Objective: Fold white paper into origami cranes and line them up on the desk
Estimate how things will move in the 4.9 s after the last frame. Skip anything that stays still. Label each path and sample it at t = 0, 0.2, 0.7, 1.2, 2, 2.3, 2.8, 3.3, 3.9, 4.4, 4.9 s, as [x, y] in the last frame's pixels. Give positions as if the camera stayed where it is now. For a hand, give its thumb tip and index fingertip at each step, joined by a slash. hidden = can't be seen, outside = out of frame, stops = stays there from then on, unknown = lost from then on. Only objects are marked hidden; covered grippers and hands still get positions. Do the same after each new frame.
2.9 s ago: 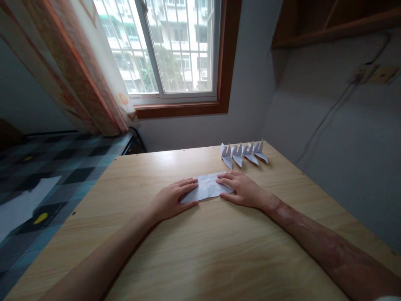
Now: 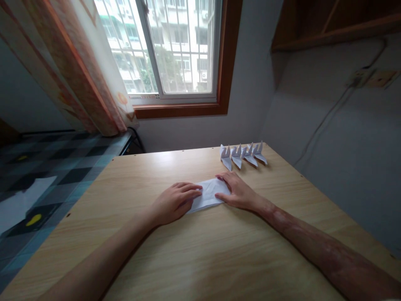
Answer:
white origami paper sheet: [207, 194] [208, 195] [206, 197] [206, 198] [200, 199] [202, 199] [203, 198] [203, 198] [202, 194] [197, 206] [201, 199]
left hand: [192, 201]/[205, 197] [194, 202]/[205, 199] [193, 202]/[199, 185] [195, 198]/[203, 190] [193, 196]/[202, 190] [192, 195]/[201, 191] [193, 199]/[205, 194] [193, 200]/[204, 195] [196, 192]/[200, 193] [204, 196]/[201, 202] [198, 194]/[196, 198]
right hand: [216, 195]/[215, 178] [215, 198]/[215, 180] [216, 199]/[215, 182] [221, 188]/[218, 185] [219, 207]/[205, 202] [224, 197]/[224, 208] [218, 198]/[211, 192] [217, 201]/[213, 189] [214, 191]/[213, 191] [203, 222]/[202, 212] [214, 190]/[214, 177]

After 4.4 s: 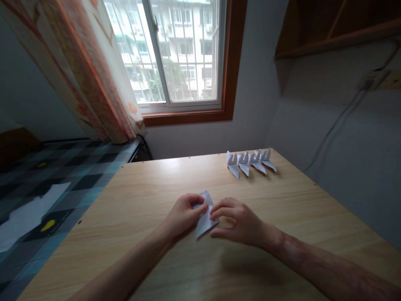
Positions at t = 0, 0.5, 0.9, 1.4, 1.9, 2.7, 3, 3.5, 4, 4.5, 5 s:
white origami paper sheet: [206, 215] [209, 208] [212, 195] [213, 205] [207, 210] [205, 207] [206, 206] [209, 201] [210, 198] [213, 203] [212, 197]
left hand: [212, 205]/[209, 210] [206, 203]/[204, 206] [202, 194]/[197, 200] [202, 202]/[205, 203] [201, 203]/[210, 197] [202, 207]/[205, 192] [207, 218]/[211, 203] [197, 207]/[203, 202] [203, 199]/[208, 194] [202, 200]/[208, 197] [202, 205]/[203, 195]
right hand: [212, 233]/[211, 222] [222, 199]/[222, 185] [225, 192]/[229, 188] [226, 199]/[221, 191] [222, 218]/[208, 203] [222, 217]/[210, 213] [223, 213]/[211, 209] [220, 211]/[215, 200] [213, 214]/[217, 196] [223, 199]/[225, 202] [215, 211]/[217, 208]

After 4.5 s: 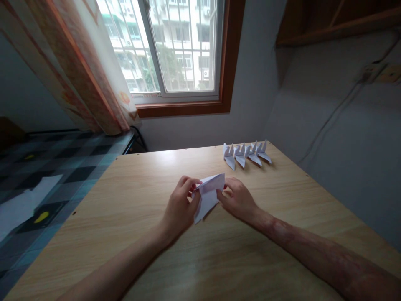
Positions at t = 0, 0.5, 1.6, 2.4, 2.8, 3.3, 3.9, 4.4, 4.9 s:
white origami paper sheet: [209, 194] [207, 188] [203, 201] [206, 197] stops
left hand: [197, 190]/[203, 188] [197, 196]/[198, 187] [190, 199]/[198, 192] [200, 196]/[201, 198] [199, 194]/[201, 195] [199, 196]/[204, 198] [202, 199]/[204, 197] [200, 197]/[206, 191] [200, 198]/[206, 193]
right hand: [218, 190]/[220, 193] [210, 201]/[212, 199] [217, 201]/[203, 195] [214, 201]/[213, 194] [217, 198]/[219, 199] [216, 195]/[220, 186] [220, 194]/[217, 185] [211, 209]/[203, 191] [205, 208]/[202, 181]

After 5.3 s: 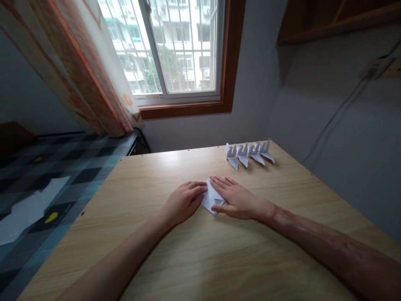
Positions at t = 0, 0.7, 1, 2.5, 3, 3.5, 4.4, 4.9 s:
left hand: [203, 195]/[209, 192] [203, 197]/[207, 189] [204, 198]/[211, 192] [206, 202]/[209, 201] [213, 208]/[213, 201] [211, 202]/[211, 200] [214, 198]/[215, 209] [209, 201]/[217, 194]
right hand: [212, 210]/[208, 182] [218, 202]/[210, 185] [219, 202]/[210, 186] [226, 207]/[212, 191] [221, 196]/[217, 197] [223, 188]/[224, 185] [223, 191]/[217, 189] [221, 194]/[220, 180]

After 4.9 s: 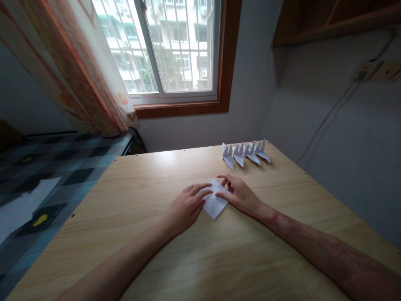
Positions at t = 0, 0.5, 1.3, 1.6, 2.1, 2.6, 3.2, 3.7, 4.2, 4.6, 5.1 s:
white origami paper sheet: [214, 199] [212, 201] [207, 199] [205, 194] [208, 195] [208, 195] [209, 193] [208, 198] [207, 198] [208, 196] [211, 198]
left hand: [204, 202]/[213, 194] [205, 203]/[212, 193] [201, 201]/[202, 182] [203, 199]/[199, 188] [201, 198]/[201, 188] [202, 203]/[208, 199] [208, 215]/[215, 206] [205, 206]/[209, 186] [201, 198]/[206, 189] [195, 191]/[200, 185] [205, 205]/[208, 199]
right hand: [217, 194]/[216, 180] [217, 198]/[210, 196] [218, 205]/[216, 215] [217, 203]/[209, 207] [218, 204]/[207, 204] [219, 203]/[210, 201] [218, 198]/[206, 189] [218, 203]/[205, 198] [216, 208]/[207, 189] [223, 196]/[214, 184] [218, 194]/[216, 183]

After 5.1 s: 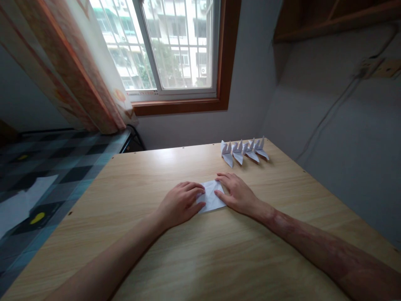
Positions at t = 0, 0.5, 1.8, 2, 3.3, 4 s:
white origami paper sheet: [210, 196] [212, 196] [212, 193] [212, 193] [207, 190] [207, 188]
right hand: [217, 191]/[214, 180] [216, 194]/[216, 183] [215, 194]/[215, 182] [216, 193]/[216, 183] [217, 209]/[209, 206] [216, 203]/[216, 207]

